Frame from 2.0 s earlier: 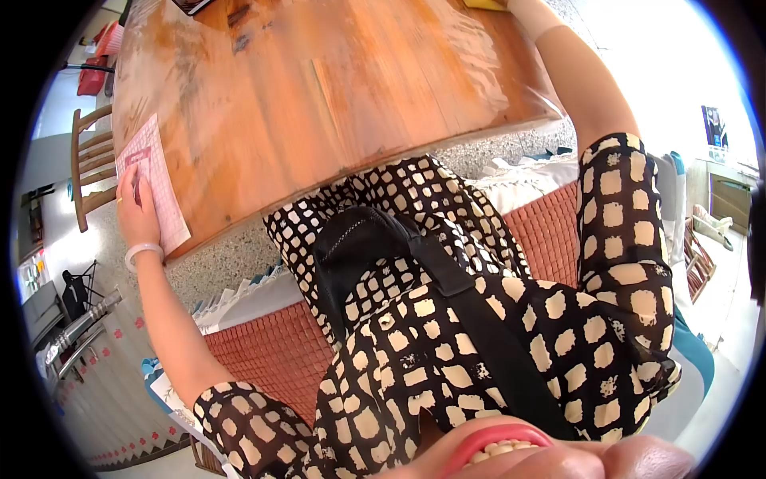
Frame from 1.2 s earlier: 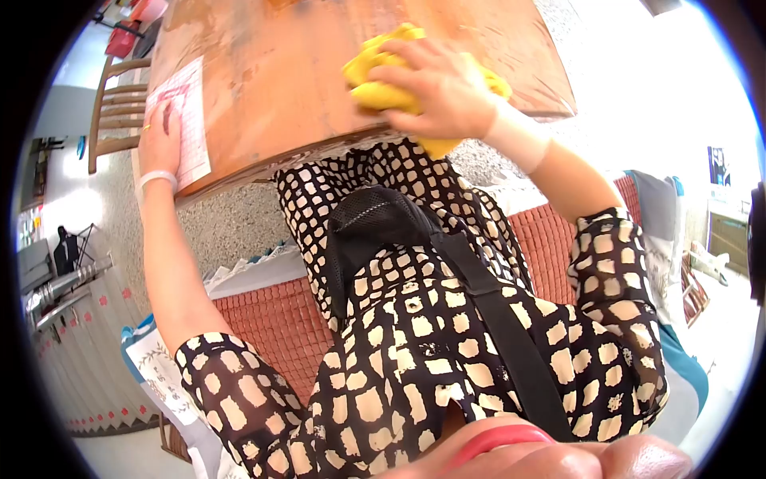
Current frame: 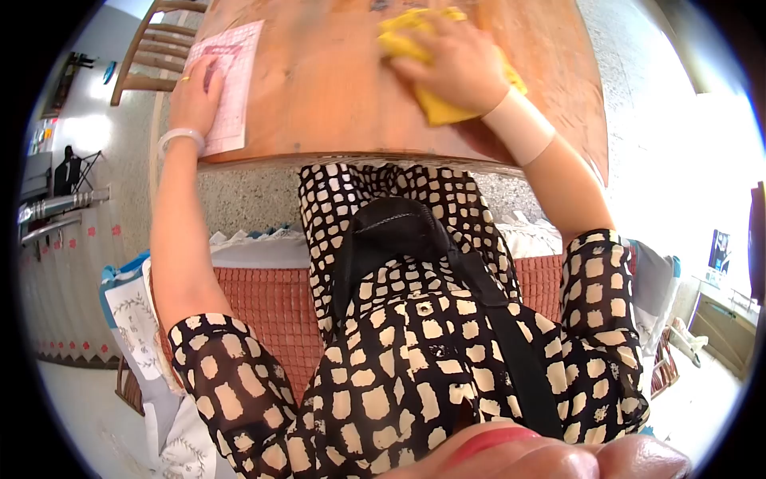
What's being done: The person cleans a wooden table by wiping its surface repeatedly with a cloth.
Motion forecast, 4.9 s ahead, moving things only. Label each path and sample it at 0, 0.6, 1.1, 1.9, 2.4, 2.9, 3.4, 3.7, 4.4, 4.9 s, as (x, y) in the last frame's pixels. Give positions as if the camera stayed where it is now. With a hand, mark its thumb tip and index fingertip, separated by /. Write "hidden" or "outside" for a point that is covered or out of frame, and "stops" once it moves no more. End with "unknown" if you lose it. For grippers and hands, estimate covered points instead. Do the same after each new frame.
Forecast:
yellow cleaning cloth: (440, 66) (299, 22) (208, 138) (465, 31) (309, 3) (457, 6) outside outside outside (569, 47)
left hand: (216, 73)/(214, 57) (182, 78)/(191, 67) (125, 103)/(135, 90) (209, 93)/(206, 84) stops
right hand: (406, 58)/(414, 27) (250, 10)/outside (188, 167)/(178, 152) (438, 20)/(447, 0) outside outside outside outside outside (557, 30)/(554, 11)

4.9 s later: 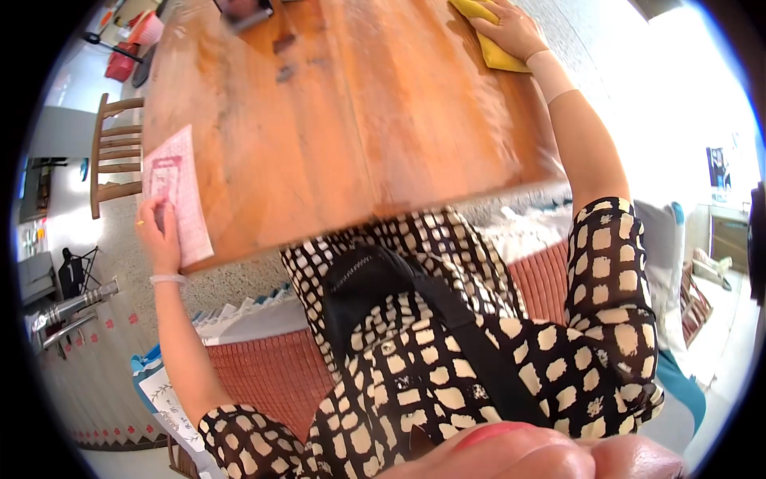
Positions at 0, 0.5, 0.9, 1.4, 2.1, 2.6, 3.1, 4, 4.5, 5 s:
yellow cleaning cloth: (493, 36) (537, 140) (384, 180) (300, 96) (507, 147) (353, 93) (466, 11) (431, 181) (276, 134) (499, 54)
right hand: (474, 22)/(466, 1) (527, 137)/(529, 109) (362, 208)/(342, 173) (277, 100)/(275, 66) (479, 167)/(486, 120) (323, 106)/(308, 80) (449, 1)/outside (418, 205)/(401, 168) (248, 139)/(240, 113) (489, 40)/(492, 20)

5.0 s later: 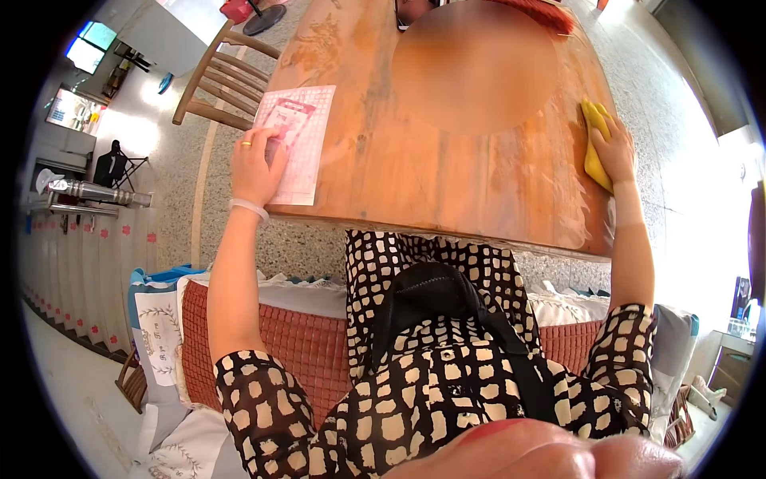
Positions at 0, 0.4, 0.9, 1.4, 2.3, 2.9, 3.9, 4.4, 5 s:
yellow cleaning cloth: (597, 144) (607, 215) (494, 210) (550, 93) (525, 221) (420, 119) (515, 161) (424, 91) (442, 143)
right hand: (594, 130)/(600, 114) (604, 216)/(610, 192) (478, 222)/(466, 191) (540, 79)/(546, 65) (512, 234)/(508, 202) (397, 109)/(398, 85) (511, 190)/(514, 141) (407, 106)/(404, 73) (437, 171)/(425, 137)

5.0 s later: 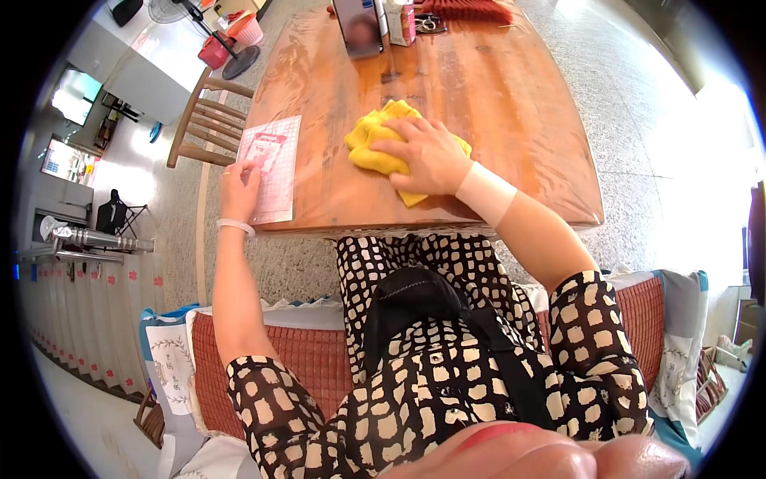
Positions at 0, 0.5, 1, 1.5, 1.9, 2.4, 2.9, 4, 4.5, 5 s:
yellow cleaning cloth: (393, 146) (358, 118) (351, 115) (387, 175) (348, 136) (341, 132) (511, 116) (518, 62) (577, 167) (535, 174)
left hand: (258, 165)/(254, 161) (454, 51)/(469, 55) (447, 68)/(454, 74) (529, 123)/(536, 134) (456, 62)/(464, 68) (435, 70)/(441, 74) (262, 122)/(264, 129) (249, 160)/(243, 171) stops
right hand: (392, 172)/(377, 144) (359, 155)/(349, 122) (360, 155)/(345, 127) (399, 216)/(376, 184) (364, 172)/(343, 143) (357, 164)/(336, 138) (512, 129)/(509, 100) (505, 48)/(503, 30) (582, 177)/(579, 150) (531, 199)/(532, 168)

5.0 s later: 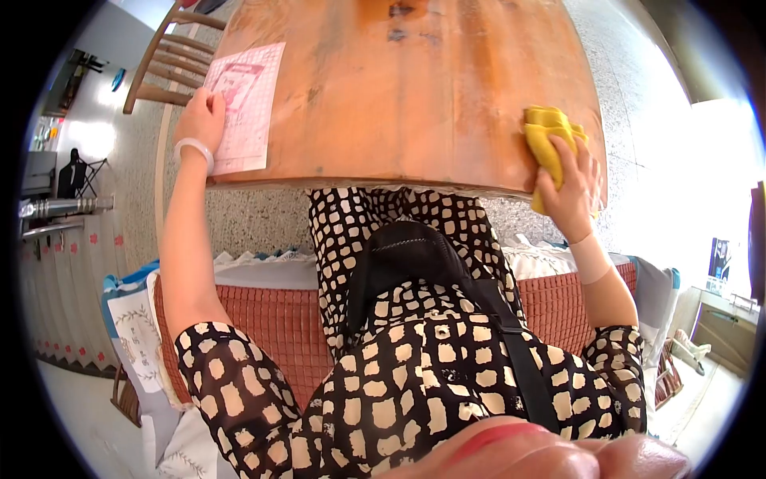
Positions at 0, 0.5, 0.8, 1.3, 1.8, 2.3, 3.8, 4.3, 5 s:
yellow cleaning cloth: (553, 146) (306, 132) (449, 95) (583, 146) (454, 126) (589, 149) (577, 164) (394, 100) (431, 85)
right hand: (543, 170)/(551, 139) (298, 170)/(276, 141) (444, 107)/(434, 74) (582, 158)/(587, 131) (454, 150)/(442, 115) (590, 165)/(591, 137) (574, 181)/(573, 148) (383, 112)/(364, 81) (429, 103)/(416, 70)

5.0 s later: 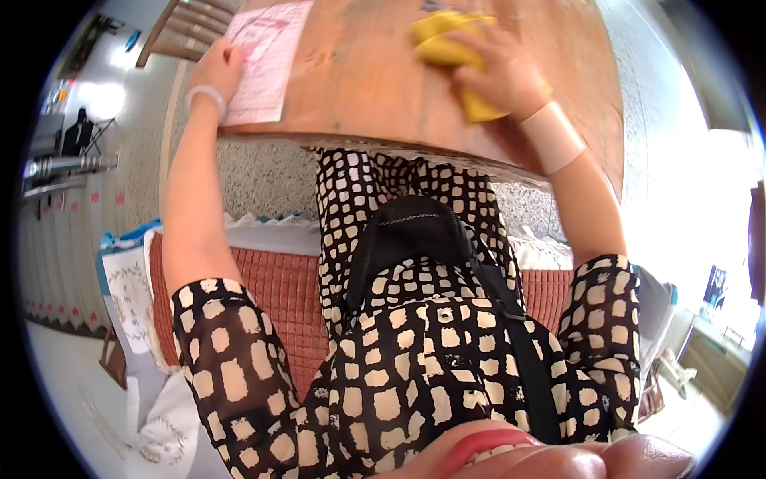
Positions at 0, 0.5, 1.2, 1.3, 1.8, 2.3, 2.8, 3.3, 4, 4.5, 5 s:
yellow cleaning cloth: (461, 57) (532, 109) (565, 28) (584, 34) (599, 136) (602, 109) (466, 90) (515, 49) outside outside (495, 76)
left hand: (236, 48)/(228, 56) (235, 49)/(225, 57) (226, 56)/(219, 67) (224, 58)/(217, 69) (222, 55)/(215, 65) (225, 54)/(217, 64) (258, 29)/(250, 32) (556, 92)/(542, 44) outside outside (497, 107)/(508, 82)
right hand: (456, 75)/(447, 40) (524, 127)/(527, 90) outside (573, 3)/outside (600, 150)/(601, 121) (599, 92)/(602, 70) (476, 57)/(470, 27) (595, 48)/(586, 39) (571, 48)/(563, 44) (557, 38)/(548, 31) (574, 44)/(565, 38)

